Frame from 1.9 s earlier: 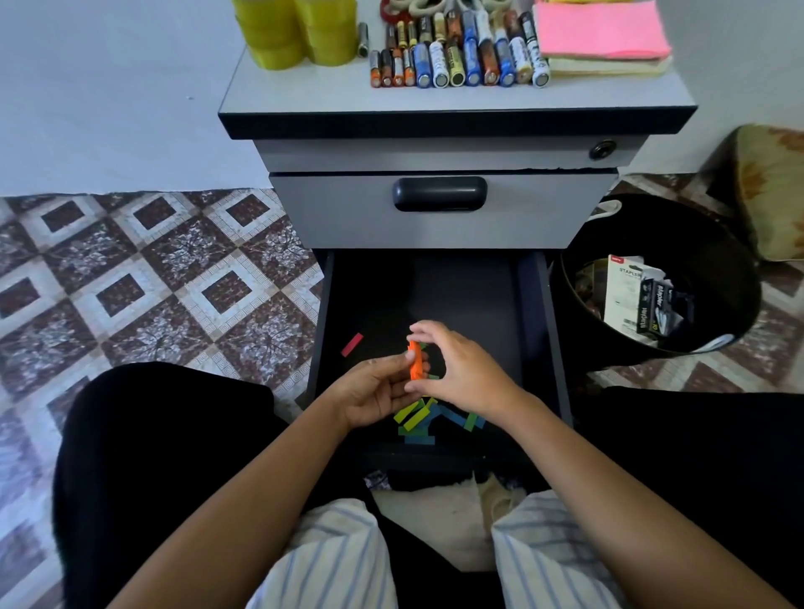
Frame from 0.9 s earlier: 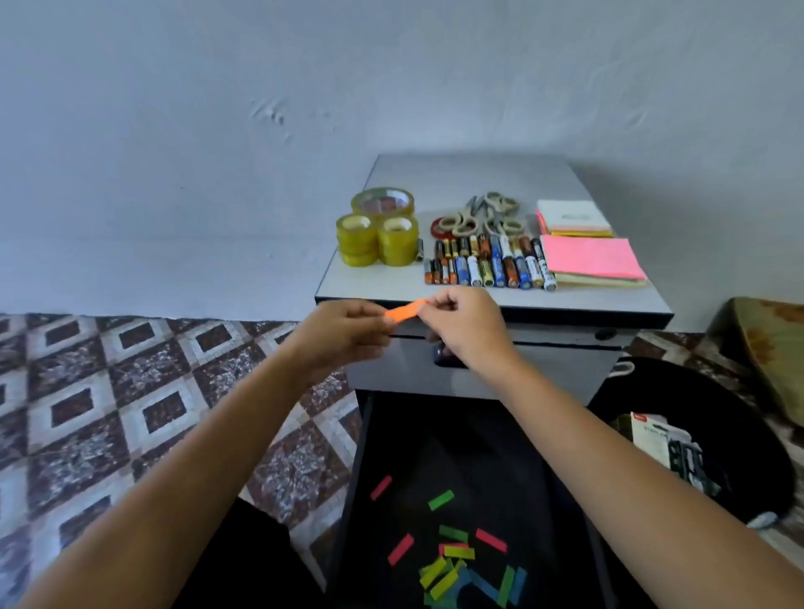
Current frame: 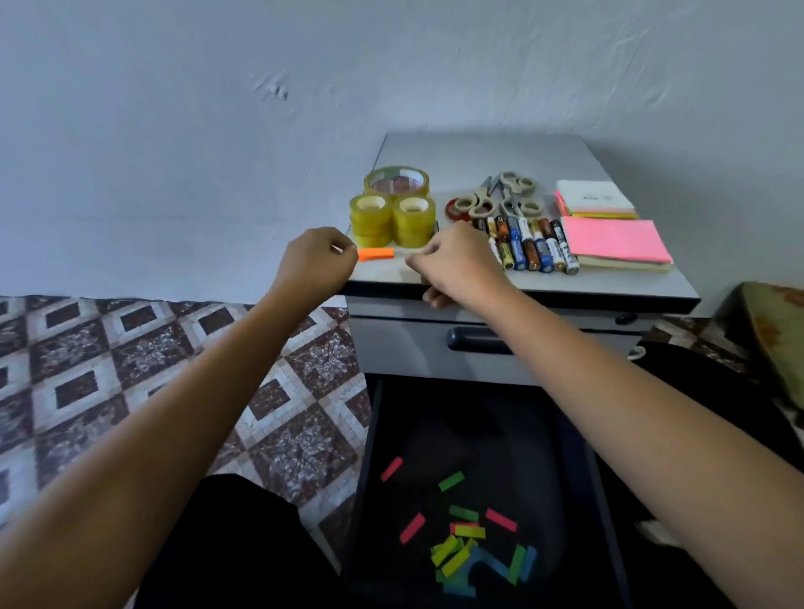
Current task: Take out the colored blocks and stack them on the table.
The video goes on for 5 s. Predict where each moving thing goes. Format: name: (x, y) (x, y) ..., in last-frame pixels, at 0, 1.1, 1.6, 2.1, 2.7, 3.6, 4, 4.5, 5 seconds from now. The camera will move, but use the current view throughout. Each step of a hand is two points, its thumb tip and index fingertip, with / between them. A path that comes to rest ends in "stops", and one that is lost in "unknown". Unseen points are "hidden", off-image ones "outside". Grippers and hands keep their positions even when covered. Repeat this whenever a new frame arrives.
bunch of yellow blocks: (454, 551) (454, 551) (462, 551) (464, 562) (499, 528) (505, 539) (503, 540) (508, 540) (510, 539)
left hand: (349, 246)/(358, 252) (436, 537)/(429, 521) (429, 537)/(431, 535) (432, 541)/(433, 543) (446, 536)/(446, 534) (454, 540)/(448, 533) (460, 541)/(460, 533) (474, 564)/(466, 558) (472, 563)/(471, 556)
right hand: (413, 256)/(419, 273) (473, 519)/(467, 509) (491, 537)/(484, 524) (482, 559)/(482, 552) (500, 538)/(503, 534) (513, 544)/(507, 530) (514, 541)/(514, 537) (515, 540)/(512, 536) (534, 517)/(526, 529)

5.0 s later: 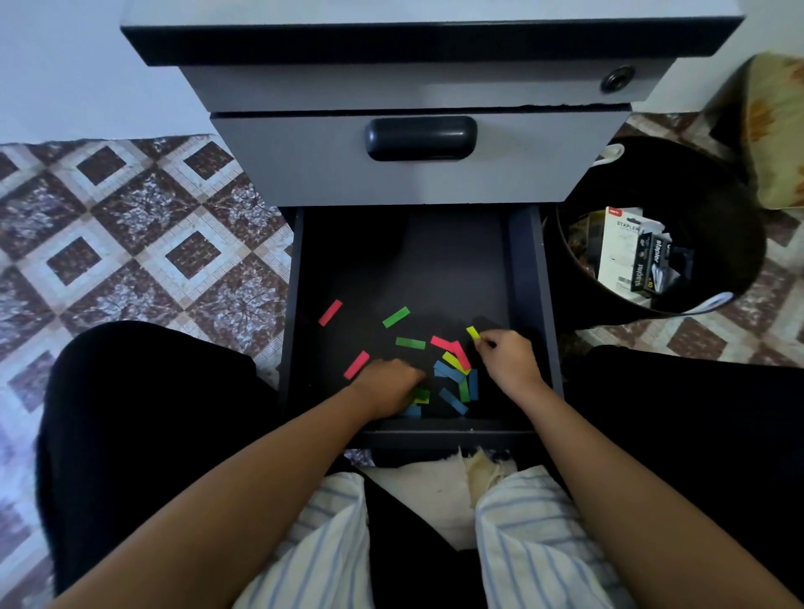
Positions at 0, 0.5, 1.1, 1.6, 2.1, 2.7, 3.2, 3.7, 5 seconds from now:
bunch of yellow blocks: (452, 362) (449, 361) (407, 343) (423, 338) (430, 348) (426, 356) (429, 348) (424, 344) (425, 351)
left hand: (417, 385)/(417, 378) (409, 385)/(404, 385) (410, 347)/(407, 346) (422, 349)/(422, 346) (425, 360)/(418, 348) (414, 361)/(435, 355) (421, 356)/(449, 357) (424, 353)/(445, 353) (426, 349)/(438, 354)
right hand: (479, 338)/(471, 349) (455, 362)/(450, 349) (450, 347)/(447, 339) (425, 338)/(422, 325) (437, 344)/(436, 335) (423, 356)/(424, 352) (423, 345)/(426, 331) (431, 341)/(430, 341) (429, 348)/(431, 326)

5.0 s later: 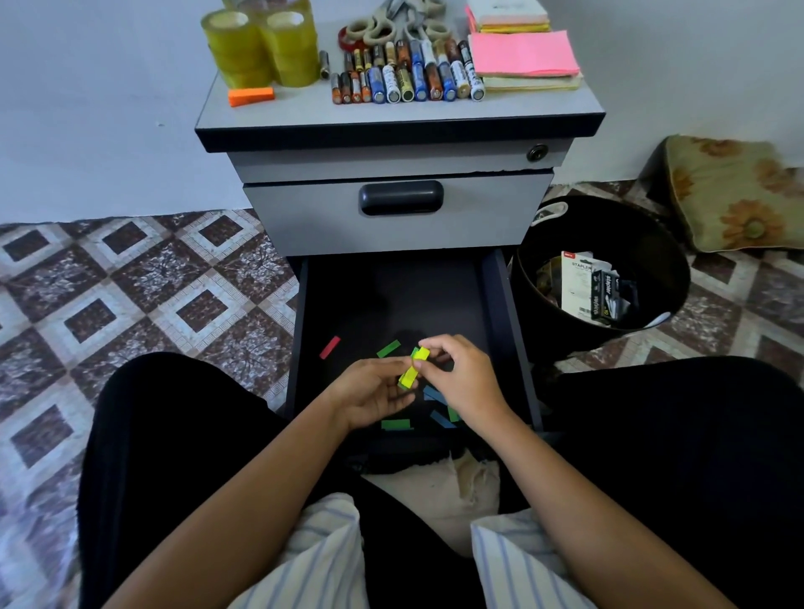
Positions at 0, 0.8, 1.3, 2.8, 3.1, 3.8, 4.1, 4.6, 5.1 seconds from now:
bunch of yellow blocks: (413, 368) (410, 359) (411, 358) (255, 110) (253, 103) stops
bunch of blue blocks: (437, 407) (437, 407) (437, 407) (437, 407) (437, 407) (437, 407) (437, 407) (435, 420) (459, 395)
left hand: (414, 362)/(423, 364) (412, 356)/(418, 359) (410, 361)/(416, 358) (238, 118)/(237, 105) (229, 106)/(236, 96) (397, 352)/(398, 347) (406, 389)/(407, 386) (398, 419)/(404, 405) (386, 398)/(390, 379)
right hand: (416, 360)/(417, 342) (395, 375)/(412, 334) (408, 362)/(413, 330) (270, 107)/(274, 96) (276, 96)/(272, 88) (443, 353)/(441, 351) (439, 398)/(441, 389) (438, 392)/(433, 390) (457, 387)/(460, 389)

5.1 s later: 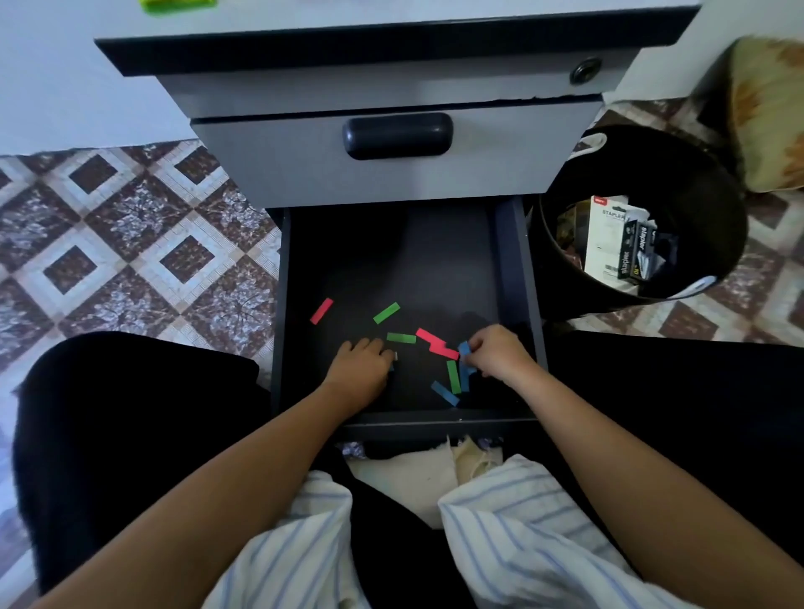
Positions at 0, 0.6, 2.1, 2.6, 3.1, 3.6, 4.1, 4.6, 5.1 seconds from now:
bunch of blue blocks: (464, 367) (450, 392) (440, 346) (432, 345) (429, 348) (429, 343) (428, 344) (431, 342) (430, 337)
left hand: (384, 368)/(389, 345) (427, 370)/(431, 366) (440, 341)/(441, 350) (426, 348)/(432, 348) (421, 339)/(433, 342) (429, 344)/(433, 343) (421, 340)/(432, 338) (431, 342)/(433, 338) (425, 340)/(433, 336)
right hand: (462, 358)/(465, 358) (472, 372)/(472, 369) (437, 337)/(442, 328) (446, 331)/(438, 325) (435, 338)/(435, 336) (434, 333)/(427, 329) (432, 333)/(429, 330) (436, 331)/(435, 327) (419, 343)/(425, 308)

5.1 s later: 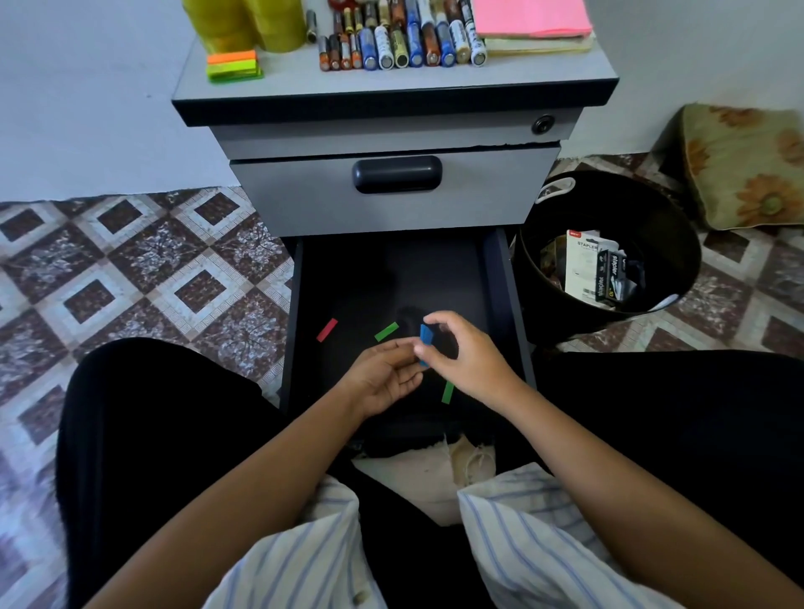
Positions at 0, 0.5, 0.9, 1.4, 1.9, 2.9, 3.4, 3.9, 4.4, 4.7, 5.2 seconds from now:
bunch of blue blocks: (426, 342) (429, 342) (427, 345) (330, 181) (232, 83) stops
bunch of green blocks: (386, 331) (386, 331) (386, 331) (386, 331) (386, 331) (386, 331) (376, 315) (396, 303) (400, 303) (432, 316) (419, 311)
left hand: (422, 345)/(428, 342) (428, 344)/(434, 341) (422, 350)/(427, 345) (318, 184)/(319, 184) (205, 80)/(216, 83) (374, 369)/(370, 355) (372, 364)/(375, 360) (387, 333)/(392, 330) (384, 337)/(385, 329) (384, 346)/(382, 349) (422, 325)/(413, 327)
right hand: (416, 346)/(421, 316) (420, 358)/(427, 336) (437, 343)/(424, 319) (346, 164)/(340, 161) (259, 59)/(260, 61) (411, 354)/(407, 342) (415, 353)/(411, 353) (445, 385)/(431, 386) (444, 384)/(437, 382) (425, 343)/(429, 340) (422, 321)/(424, 313)

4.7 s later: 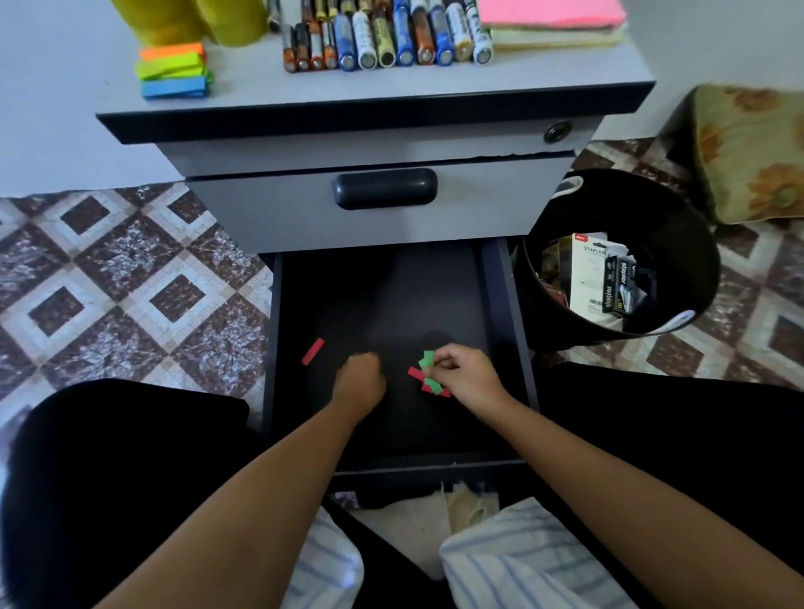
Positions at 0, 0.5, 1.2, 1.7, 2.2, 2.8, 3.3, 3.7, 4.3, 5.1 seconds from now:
bunch of green blocks: (428, 370) (413, 400) (407, 449) (390, 443) (397, 441) (398, 434) (398, 436) (392, 458) (381, 460) (194, 204)
left hand: (376, 368)/(373, 369) (417, 359)/(406, 362) (418, 373)/(414, 381) (405, 366)/(403, 371) (404, 376)/(405, 378) (397, 381)/(412, 379) (400, 376)/(417, 374) (401, 375)/(419, 372) (394, 364)/(415, 369) (288, 208)/(299, 209)
right hand: (420, 371)/(425, 366) (416, 354)/(419, 345) (409, 373)/(408, 370) (409, 373)/(404, 371) (412, 380)/(409, 371) (410, 374)/(403, 366) (406, 372)/(402, 371) (397, 407)/(396, 352) (391, 397)/(392, 362) (313, 170)/(308, 178)

